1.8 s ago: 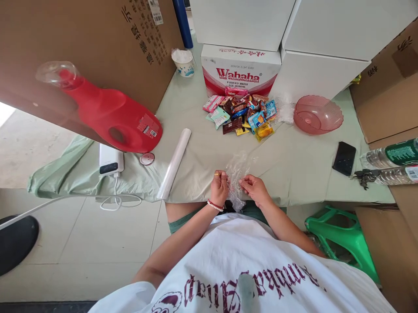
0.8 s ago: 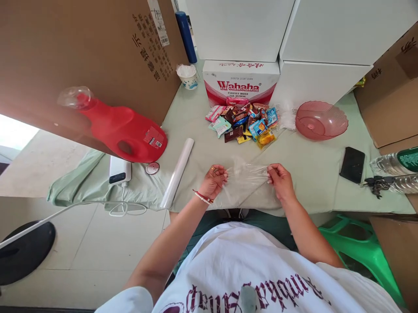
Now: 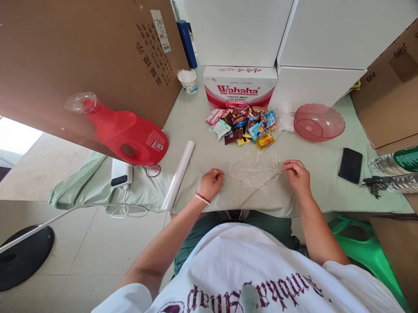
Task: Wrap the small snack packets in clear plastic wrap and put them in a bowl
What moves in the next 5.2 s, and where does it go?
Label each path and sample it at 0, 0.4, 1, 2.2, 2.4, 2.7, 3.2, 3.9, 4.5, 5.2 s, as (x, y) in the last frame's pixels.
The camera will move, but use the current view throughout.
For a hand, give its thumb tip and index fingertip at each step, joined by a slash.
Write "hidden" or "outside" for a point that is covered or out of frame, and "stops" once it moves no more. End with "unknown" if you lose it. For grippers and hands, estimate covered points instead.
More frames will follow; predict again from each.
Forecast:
clear plastic wrap sheet: (256, 172) (259, 170) (263, 171) (278, 174) (281, 174) (260, 171) (250, 168) (246, 168) (252, 174) (245, 177)
left hand: (224, 176)/(225, 180) (243, 174)/(236, 178) (246, 176)/(240, 183) unknown
right hand: (286, 170)/(279, 171) (257, 193)/(252, 181) (259, 197)/(252, 188) unknown

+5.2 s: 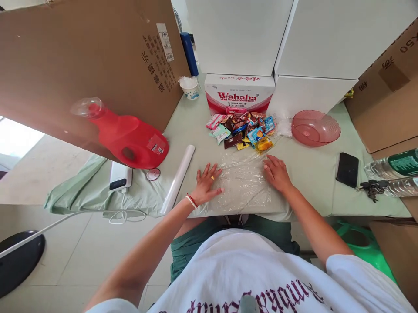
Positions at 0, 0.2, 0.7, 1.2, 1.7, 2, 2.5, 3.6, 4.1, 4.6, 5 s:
yellow snack packet: (264, 145) (264, 146) (274, 142) (240, 178) (275, 147) stops
blue snack packet: (256, 136) (256, 136) (256, 136) (256, 136) (256, 136) (256, 136) (254, 139) hidden (281, 126) (272, 158) (238, 182)
blue snack packet: (268, 124) (268, 124) (268, 124) (268, 124) (268, 124) (268, 124) (268, 124) hidden (280, 125) (267, 151) (232, 179)
left hand: (223, 188)/(223, 169) (225, 179)/(227, 169) (229, 184)/(227, 169) (218, 189)/(221, 176) (217, 199)/(221, 186) stops
right hand: (266, 167)/(262, 160) (273, 150)/(267, 141) (270, 149)/(269, 136) (248, 188)/(243, 175) (268, 196)/(263, 194) (266, 140)/(267, 137) (254, 142)/(257, 140) unknown

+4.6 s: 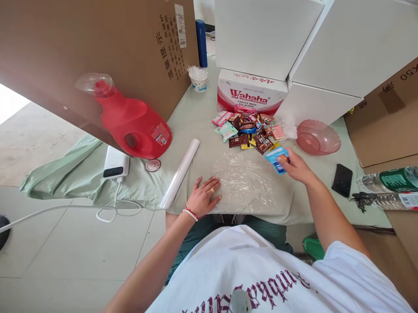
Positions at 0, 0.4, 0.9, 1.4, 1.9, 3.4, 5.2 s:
clear plastic wrap sheet: (246, 181) (246, 181) (243, 185) (243, 177) (244, 175) (241, 179) (306, 141)
blue snack packet: (280, 163) (243, 183) (248, 182) (248, 182) (248, 182) (247, 181) (307, 141)
blue snack packet: (274, 156) (235, 180) (237, 178) (237, 178) (237, 178) (236, 175) hidden
left hand: (220, 197)/(223, 184) (219, 197)/(223, 184) (211, 213)/(222, 203) (221, 169)/(221, 173) (223, 168)/(222, 170) (244, 192)/(249, 179) (216, 188)/(221, 186)
right hand: (276, 160)/(277, 158) (238, 182)/(235, 174) (261, 218)/(256, 207) (259, 192)/(258, 178) (261, 167)/(260, 162) (263, 184)/(265, 181) (322, 120)/(320, 130)

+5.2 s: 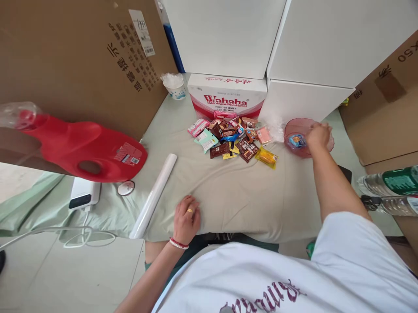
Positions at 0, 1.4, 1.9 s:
white paper cup: (175, 87) (174, 100) (192, 130)
crumpled plastic wrap wad: (172, 80) (168, 92) (185, 126)
left hand: (195, 209)/(200, 205) (174, 104)/(175, 102) (195, 142)/(195, 137)
right hand: (311, 119)/(311, 129) (267, 204)/(270, 188) (269, 201)/(268, 189)

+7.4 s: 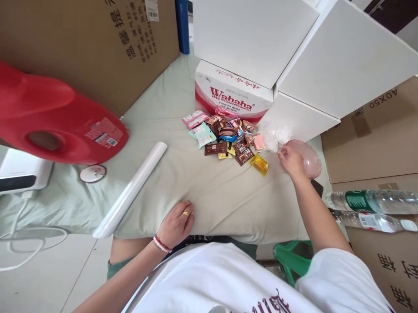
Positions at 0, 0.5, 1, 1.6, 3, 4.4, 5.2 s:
clear plastic wrap sheet: (274, 143) (282, 160) (221, 202) (211, 216) (231, 205) (223, 198) (224, 192)
left hand: (192, 211)/(197, 209) (190, 211)/(193, 211) (225, 209)/(221, 200) (197, 216)/(195, 205) (200, 197)/(196, 195) (215, 184)/(212, 187) (208, 208)/(213, 201)
right hand: (278, 154)/(279, 150) (284, 168)/(287, 169) (224, 221)/(226, 213) (236, 215)/(234, 213) (255, 205)/(255, 204) (230, 178)/(232, 180) (236, 201)/(237, 183)

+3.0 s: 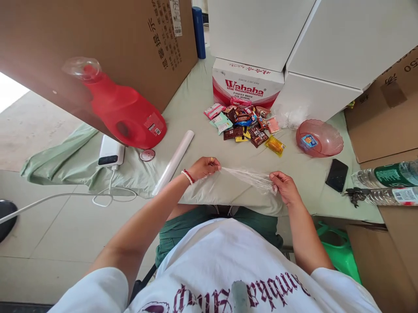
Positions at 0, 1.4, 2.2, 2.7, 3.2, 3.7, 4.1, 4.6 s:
clear plastic wrap sheet: (248, 178) (241, 175) (242, 169) (239, 173) (245, 171) (248, 173) (246, 177) (246, 177)
left hand: (222, 168)/(218, 168) (234, 161)/(231, 165) (228, 180)/(233, 176) (198, 183)/(203, 185) (226, 182)/(230, 173) (224, 178)/(222, 177) (220, 179)/(223, 169) (219, 180)/(223, 157)
right hand: (269, 175)/(270, 177) (246, 157)/(248, 160) (253, 174)/(252, 159) (250, 190)/(248, 176) (256, 189)/(255, 174) (265, 152)/(262, 153) (260, 145)/(254, 137) (257, 134)/(253, 126)

